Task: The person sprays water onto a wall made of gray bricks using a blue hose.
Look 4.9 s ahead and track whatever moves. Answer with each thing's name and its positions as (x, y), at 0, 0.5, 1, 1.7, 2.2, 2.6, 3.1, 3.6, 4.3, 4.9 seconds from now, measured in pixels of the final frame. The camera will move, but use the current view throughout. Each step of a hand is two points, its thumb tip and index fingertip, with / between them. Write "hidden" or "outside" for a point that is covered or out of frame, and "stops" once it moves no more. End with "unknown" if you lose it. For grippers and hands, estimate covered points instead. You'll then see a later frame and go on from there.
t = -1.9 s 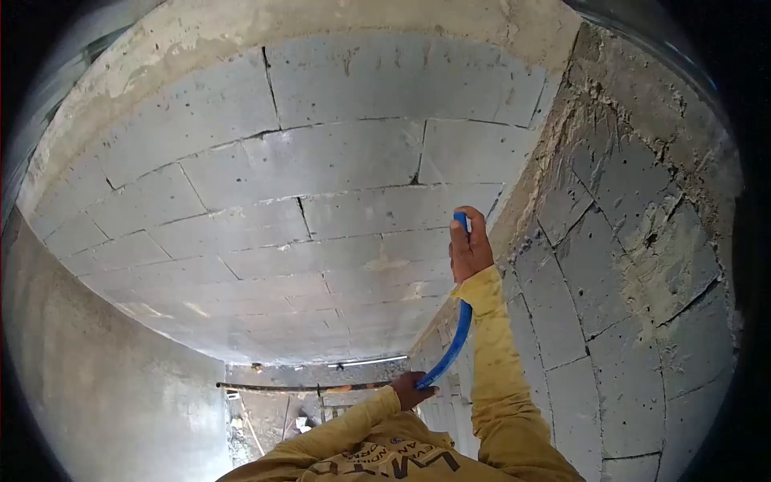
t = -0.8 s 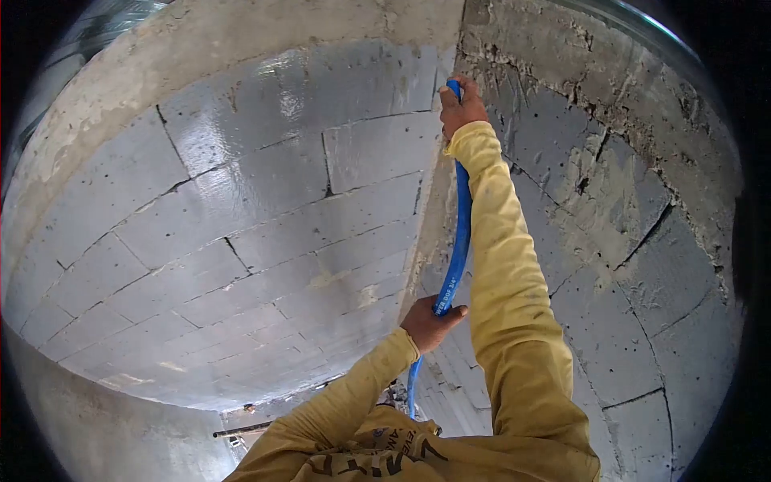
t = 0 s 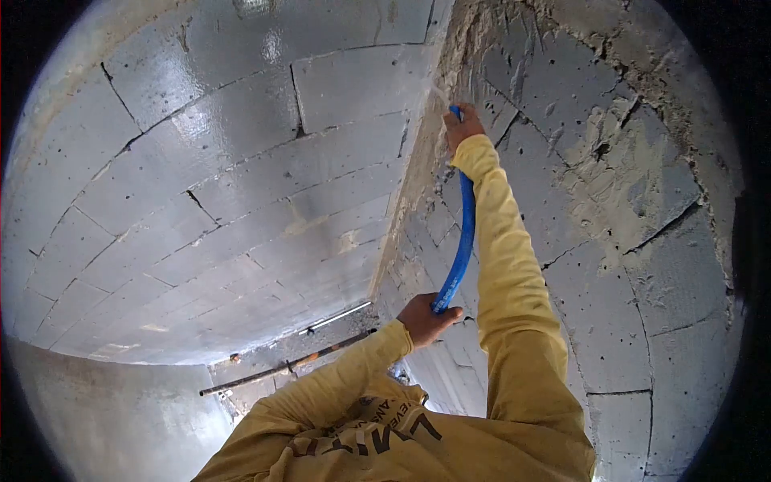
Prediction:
blue hose: (467, 229) (431, 267) (413, 299) (406, 296) (414, 309) (415, 309) (419, 316) (401, 312) (407, 311) (374, 307)
left hand: (465, 311)/(442, 322) (410, 333)/(400, 337) (384, 352)/(375, 354) (383, 360)/(374, 361) (385, 368)/(377, 366) (384, 369)/(376, 368) (387, 374)/(379, 372) (383, 375)/(378, 372) (374, 376)/(368, 373) (372, 373)/(366, 371)
right hand: (445, 112)/(453, 106) (417, 186)/(422, 182) (403, 234)/(406, 234) (385, 227)/(387, 224) (383, 252)/(384, 251) (396, 252)/(398, 250) (385, 263)/(387, 262) (348, 264)/(349, 262) (376, 265)/(378, 267) (312, 265)/(313, 263)

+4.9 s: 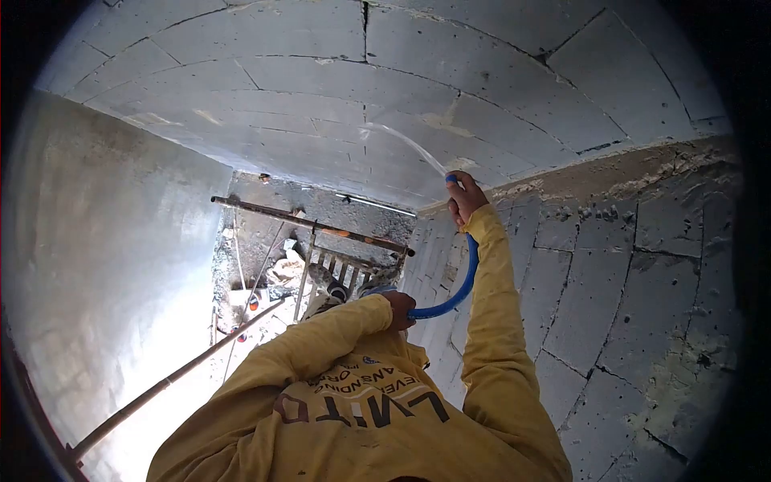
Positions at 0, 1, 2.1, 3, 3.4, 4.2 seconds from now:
blue hose: (471, 272) (468, 282) (471, 281) (436, 247) (432, 232) (385, 203)
left hand: (412, 324)/(406, 315) (404, 327)/(401, 317) (402, 334)/(398, 323) (411, 305)/(403, 298) (410, 302)/(403, 295) (415, 266)/(407, 264)
right hand: (450, 183)/(448, 179) (454, 200)/(455, 199) (457, 208)/(456, 207) (391, 136)/(394, 122) (380, 118)/(386, 110) (263, 78)/(276, 63)

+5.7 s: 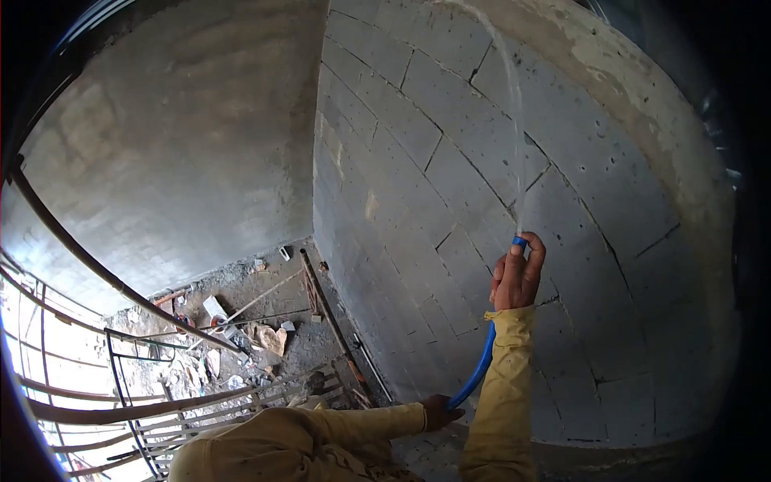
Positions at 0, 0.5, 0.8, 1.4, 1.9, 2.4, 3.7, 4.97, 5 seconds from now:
blue hose: (488, 349) (468, 325) (461, 316) (454, 323) (443, 313) (437, 307) (439, 372) (424, 363) (424, 363)
left hand: (463, 413)/(449, 415) (455, 395)/(437, 401) (451, 390)/(437, 393) (448, 396)/(436, 399) (443, 387)/(427, 393) (439, 382)/(424, 390) (440, 405)/(428, 407) (433, 401)/(420, 405) (432, 401)/(419, 404)
right hand: (521, 246)/(518, 237) (484, 209)/(487, 207) (470, 194)/(473, 193) (449, 199)/(456, 195) (436, 191)/(443, 186) (428, 187)/(434, 184) (420, 228)/(430, 223) (400, 218)/(410, 214) (399, 218)/(409, 213)

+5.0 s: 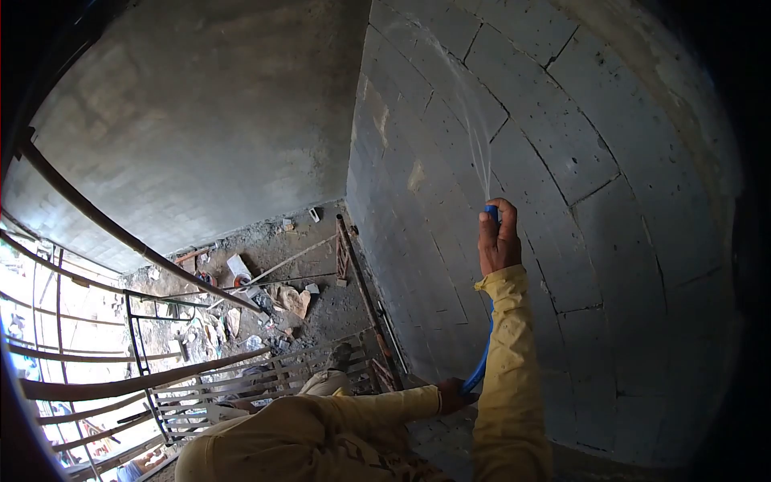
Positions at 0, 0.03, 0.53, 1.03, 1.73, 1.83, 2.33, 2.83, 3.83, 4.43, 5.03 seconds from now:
blue hose: (483, 364) (483, 364) (480, 360) (476, 359) (472, 397) (473, 396) (480, 413) (479, 428) (471, 417) (486, 297) (470, 284)
left hand: (476, 397)/(461, 398) (476, 397)/(461, 398) (475, 393)/(460, 394) (475, 389)/(461, 391) (477, 413)/(472, 410) (468, 413)/(473, 408) (474, 431)/(465, 426) (468, 445)/(458, 437) (464, 433)/(458, 429) (460, 444)/(455, 440) (458, 435)/(467, 429)
right hand: (489, 213)/(493, 207) (488, 212)/(493, 206) (483, 208)/(488, 201) (482, 206)/(488, 198) (464, 246)/(473, 238) (473, 247)/(482, 238) (499, 275)/(507, 268) (504, 306)/(511, 301) (480, 281)/(488, 274) (482, 299)/(489, 292) (466, 287)/(475, 279)

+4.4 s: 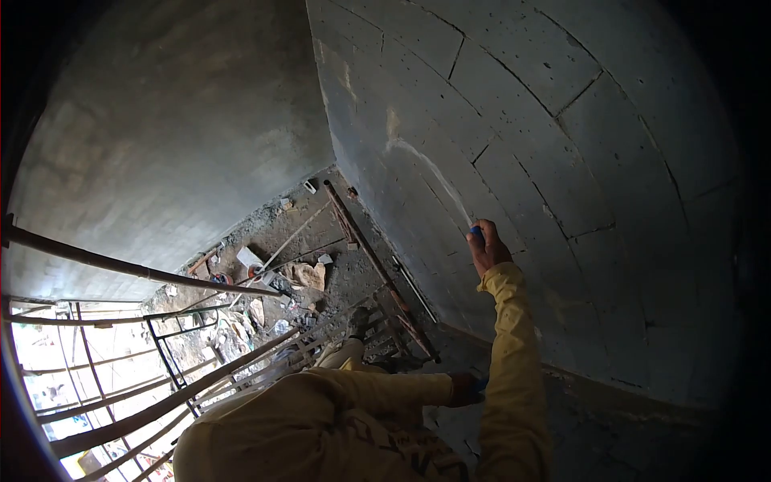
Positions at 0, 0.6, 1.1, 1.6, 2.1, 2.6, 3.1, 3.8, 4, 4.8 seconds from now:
blue hose: (477, 233) (456, 222) (448, 220) (441, 218) (470, 252) (501, 406) (506, 427) (533, 434) (529, 440) outside
left hand: (480, 400)/(476, 394) (477, 390)/(486, 382) (482, 385)/(493, 376) (479, 386)/(492, 375) (480, 403)/(483, 393) (475, 422)/(468, 414) (468, 436)/(463, 427) (471, 443)/(466, 431) (470, 447)/(464, 436) outside/(480, 481)
right hand: (471, 236)/(479, 226) (450, 226)/(459, 216) (444, 225)/(452, 214) (438, 223)/(446, 214) (464, 255)/(473, 246) (538, 280)/(545, 271) (559, 323)/(564, 318) (589, 378)/(588, 376) (586, 392)/(587, 391) outside

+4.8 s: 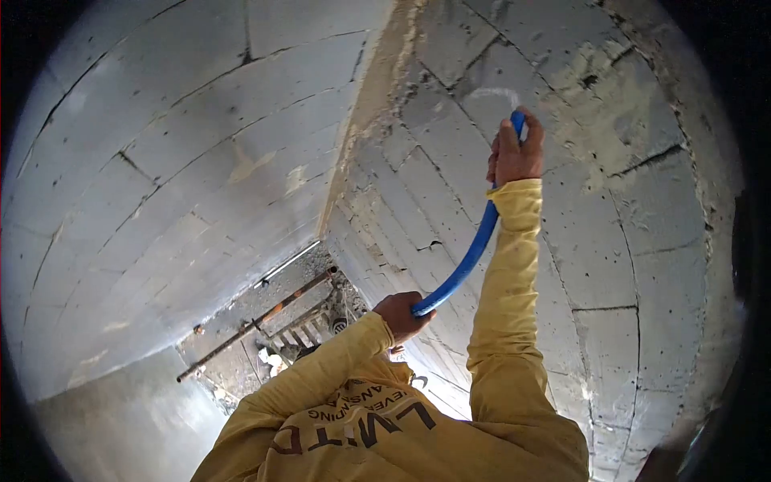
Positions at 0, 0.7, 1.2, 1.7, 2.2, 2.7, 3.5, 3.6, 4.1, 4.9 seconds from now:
blue hose: (479, 243) (566, 248) (585, 242) (533, 265) (509, 281) (505, 286) (477, 258) (475, 254) (465, 259) (466, 275)
left hand: (434, 313)/(419, 315) (504, 318)/(487, 318) (531, 319)/(512, 319) (470, 316)/(456, 312) (447, 327)/(436, 324) (447, 332)/(438, 328) (444, 308)/(432, 309) (446, 305)/(434, 305) (432, 314)/(418, 315) (426, 329)/(416, 326)
right hand: (505, 124)/(516, 114) (600, 140)/(597, 128) (624, 136)/(615, 129) (578, 179)/(573, 171) (548, 203)/(546, 195) (536, 208)/(534, 201) (492, 167)/(496, 156) (486, 155)/(493, 141) (472, 175)/(480, 167) (473, 199)/(476, 194)

